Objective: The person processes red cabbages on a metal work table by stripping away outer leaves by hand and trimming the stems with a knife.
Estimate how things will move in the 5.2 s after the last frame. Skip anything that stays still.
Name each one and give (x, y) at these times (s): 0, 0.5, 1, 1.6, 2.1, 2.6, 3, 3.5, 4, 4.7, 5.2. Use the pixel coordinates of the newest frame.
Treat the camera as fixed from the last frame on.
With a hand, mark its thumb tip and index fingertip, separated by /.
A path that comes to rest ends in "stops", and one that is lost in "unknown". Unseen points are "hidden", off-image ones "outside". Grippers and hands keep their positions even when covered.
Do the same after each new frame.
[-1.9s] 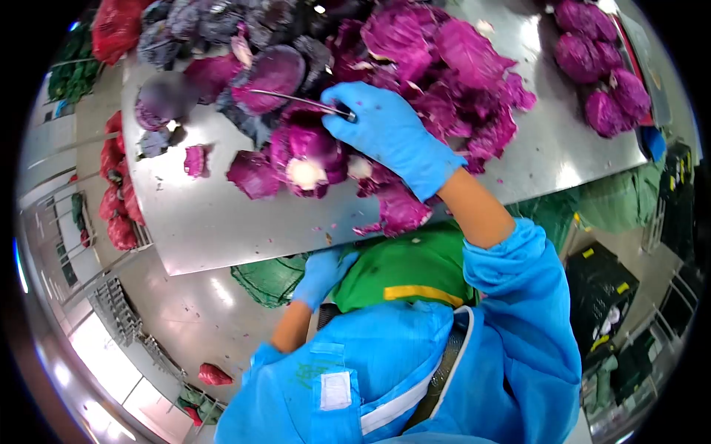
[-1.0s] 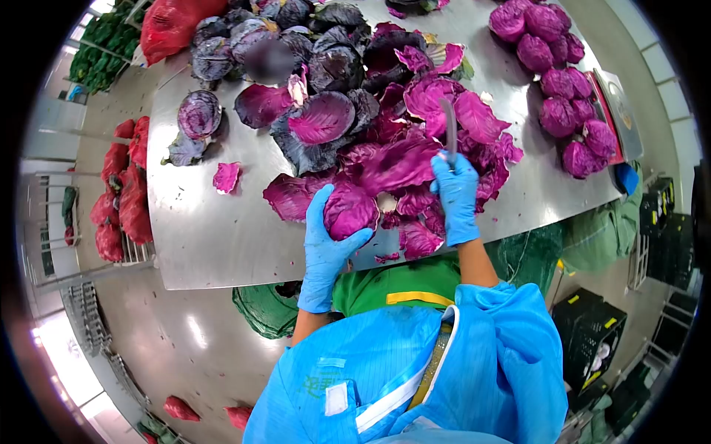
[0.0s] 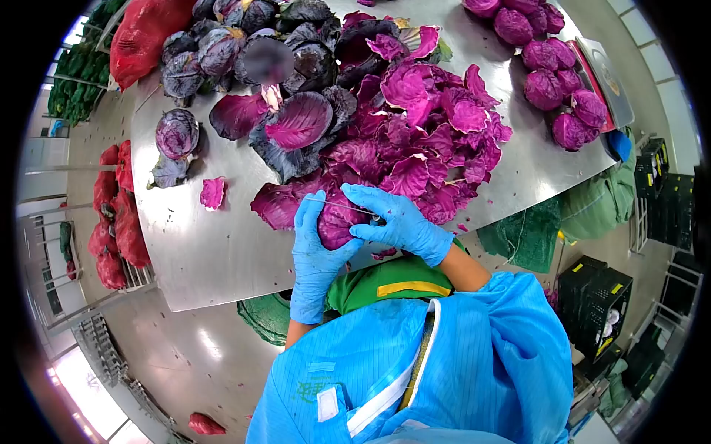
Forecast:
red cabbage head: (341, 220) (343, 217) (353, 218) (345, 208) (339, 205) (345, 207) (334, 219) (346, 214) (355, 225) (342, 227) (346, 224)
curved knife: (358, 210) (342, 217) (355, 195) (361, 186) (367, 192) (357, 189) (350, 186) (341, 184) (351, 178) (386, 169) (346, 209)
left hand: (358, 240)/(319, 193) (360, 234)/(325, 194) (369, 234)/(326, 196) (361, 225)/(317, 192) (358, 232)/(311, 183) (362, 230)/(320, 176) (355, 247)/(302, 197) (367, 237)/(329, 187) (370, 245)/(342, 192) (361, 244)/(314, 201) (372, 241)/(327, 196)
right hand: (353, 235)/(347, 188) (361, 226)/(354, 194) (376, 211)/(384, 203) (358, 220)/(365, 174) (361, 211)/(355, 161) (357, 207)/(357, 183) (399, 151)/(402, 117) (348, 218)/(349, 184) (357, 217)/(356, 196) (399, 203)/(396, 190) (363, 229)/(359, 203)

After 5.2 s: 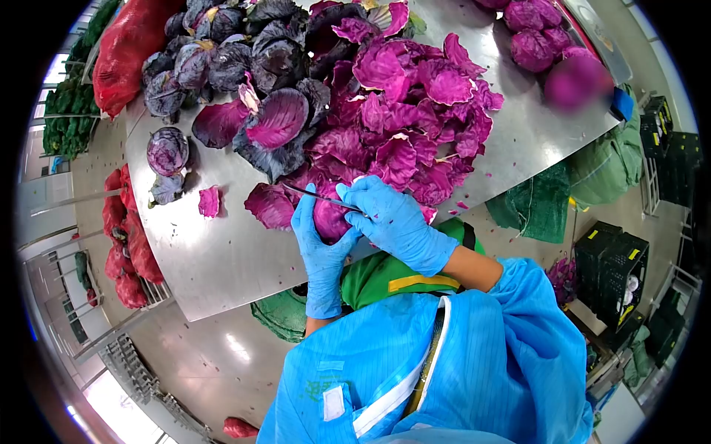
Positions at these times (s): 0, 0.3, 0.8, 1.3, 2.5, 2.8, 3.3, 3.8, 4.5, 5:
red cabbage head: (333, 216) (340, 211) (325, 213) (332, 221) (329, 217) (319, 205) (320, 197) (317, 192) (318, 190) (342, 211)
curved knife: (331, 201) (353, 164) (347, 189) (348, 175) (350, 160) (350, 156) (363, 129) (330, 194) (353, 168) (449, 116)
left hand: (363, 230)/(311, 191) (362, 231)/(311, 188) (334, 228)/(294, 198) (354, 239)/(308, 198) (332, 221)/(305, 190) (274, 209)/(304, 190) (282, 206)/(337, 177) (279, 201)/(320, 175) (281, 205)/(311, 182) (301, 212)/(327, 193)
right hand: (351, 220)/(343, 194) (357, 199)/(355, 185) (349, 216)/(350, 177) (341, 211)/(336, 191) (363, 189)/(353, 172) (348, 189)/(345, 162) (356, 157)/(346, 152) (339, 214)/(330, 162) (341, 207)/(354, 187) (430, 102)/(417, 114)

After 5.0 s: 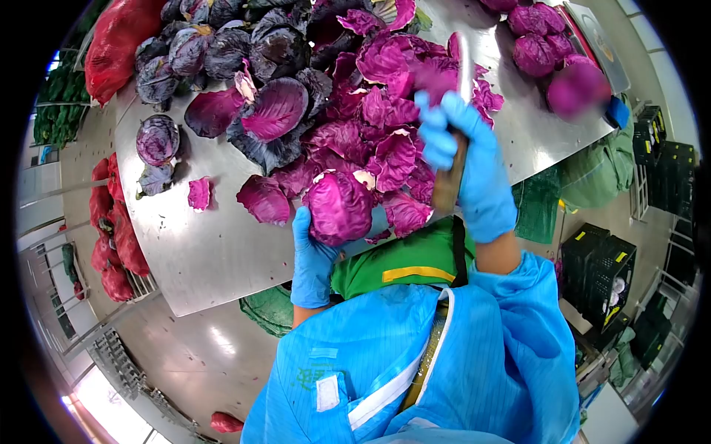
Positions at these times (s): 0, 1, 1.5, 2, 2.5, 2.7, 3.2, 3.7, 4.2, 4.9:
red cabbage head: (339, 206) (338, 223) (338, 220) (326, 226) (341, 246) (331, 237) (331, 223) (326, 233) (322, 232) (318, 230)
curved knife: (461, 117) (362, 173) (361, 162) (347, 177) (332, 194) (360, 158) (335, 191) (364, 206) (369, 222) (359, 213)
left hand: (298, 206)/(323, 187) (306, 216)/(325, 201) (321, 238)/(311, 195) (321, 243)/(292, 204) (300, 253)/(328, 212) (340, 260)/(311, 199) (350, 245)/(316, 190) (342, 257)/(305, 207) unknown
right hand: (444, 100)/(428, 112) (389, 174)/(391, 161) (353, 208)/(354, 181) (416, 131)/(428, 112) (342, 223)/(326, 198) (357, 180)/(350, 160) (337, 232)/(325, 191) (375, 222)/(376, 213) (370, 232)/(394, 222) (368, 220)/(390, 226)

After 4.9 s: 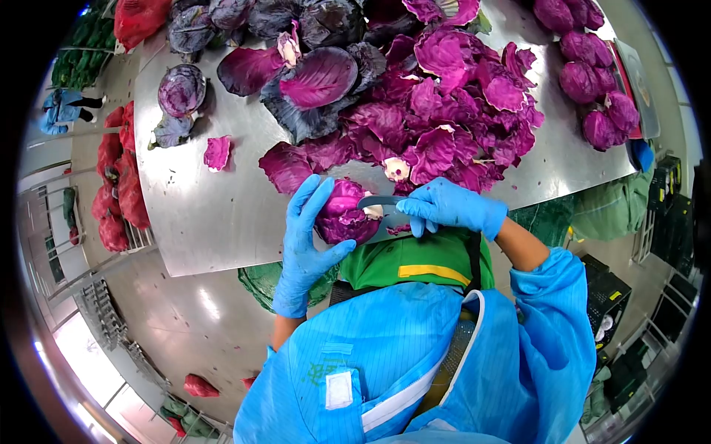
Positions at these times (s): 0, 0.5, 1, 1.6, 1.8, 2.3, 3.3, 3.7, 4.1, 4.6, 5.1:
red cabbage head: (348, 212) (345, 212) (344, 210) (344, 210) (352, 203) (361, 195) (349, 196) (366, 197) (373, 200) (357, 195) (357, 195)
curved knife: (391, 201) (375, 198) (380, 198) (338, 174) (363, 193) (369, 182) hidden hidden (378, 164) (386, 166) (384, 155)
left hand: (359, 243)/(331, 185) (354, 240)/(331, 204) (351, 236)/(331, 202) (356, 233)/(336, 198) (363, 226)/(341, 190) (373, 212)/(347, 173) (370, 211)/(342, 171) (379, 212)/(354, 168) (383, 215)/(362, 175) (371, 213)/(337, 176) (377, 226)/(335, 172)
right hand: (400, 210)/(419, 220) (395, 204)/(417, 227) (393, 201)/(414, 239) (346, 216)/(348, 184) (358, 204)/(363, 182) (381, 175)/(391, 167) (378, 202)/(357, 162) (379, 196)/(379, 166) (381, 193)/(389, 176) (383, 197)/(388, 188) (376, 184)/(380, 173)

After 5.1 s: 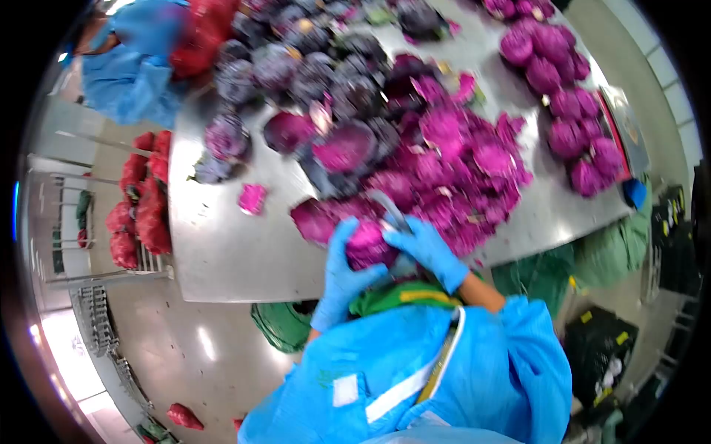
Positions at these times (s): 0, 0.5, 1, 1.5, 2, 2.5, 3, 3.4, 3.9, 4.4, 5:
red cabbage head: (370, 244) (372, 235) (373, 233) (385, 240) (391, 240) (374, 257) (379, 265) (385, 274) (389, 284) (393, 283) (399, 282)
curved knife: (393, 213) (392, 209) (400, 212) (405, 215) (414, 207) (432, 229) (420, 250) (421, 258) (424, 271) (430, 270) (428, 280)
left hand: (385, 270)/(353, 224) (386, 263)/(350, 208) (371, 243)/(345, 218) (369, 232)/(362, 227) (385, 236)/(365, 229) (356, 235)/(373, 229) (368, 248)/(384, 236) (370, 255)/(389, 245) (378, 267)/(396, 257) (383, 264)/(403, 258) (390, 267)/(411, 260)
right hand: (386, 235)/(390, 228) (381, 240)/(384, 209) (387, 247)/(396, 204) (395, 241)/(398, 209) (408, 229)/(410, 214) (435, 239)/(424, 220) (418, 260)/(429, 254) (419, 270)/(433, 265) (425, 280)/(440, 281) (433, 277)/(446, 276) (435, 283)/(441, 300)

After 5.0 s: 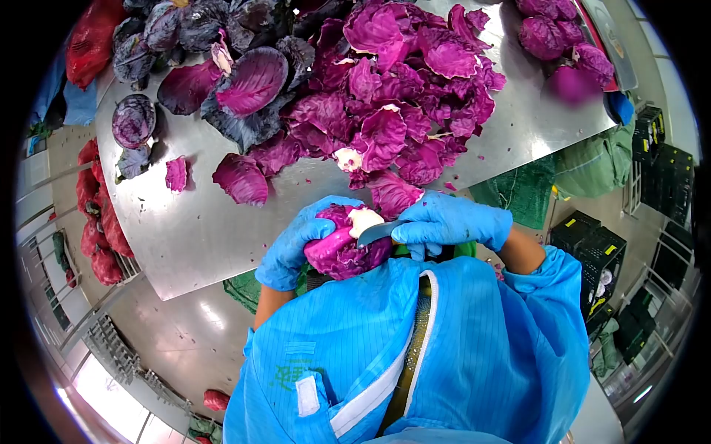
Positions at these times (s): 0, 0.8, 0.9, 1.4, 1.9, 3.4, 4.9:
red cabbage head: (348, 241) (336, 216) (335, 217) (331, 197) (328, 195) (322, 181) (317, 176)
curved knife: (386, 231) (374, 185) (370, 186) (371, 193) (448, 136) hidden hidden
left hand: (330, 228)/(360, 205) (331, 209)/(323, 183) (330, 208)/(323, 181) (323, 194)/(308, 169) (325, 195)/(299, 172) (313, 177)/(290, 170) (323, 182)/(280, 166)
right hand: (394, 236)/(408, 250) (364, 216)/(371, 205) (363, 218)/(371, 211) (357, 223)/(358, 177) (410, 146)/(393, 140) (353, 192)/(367, 188) (349, 175)/(349, 157)

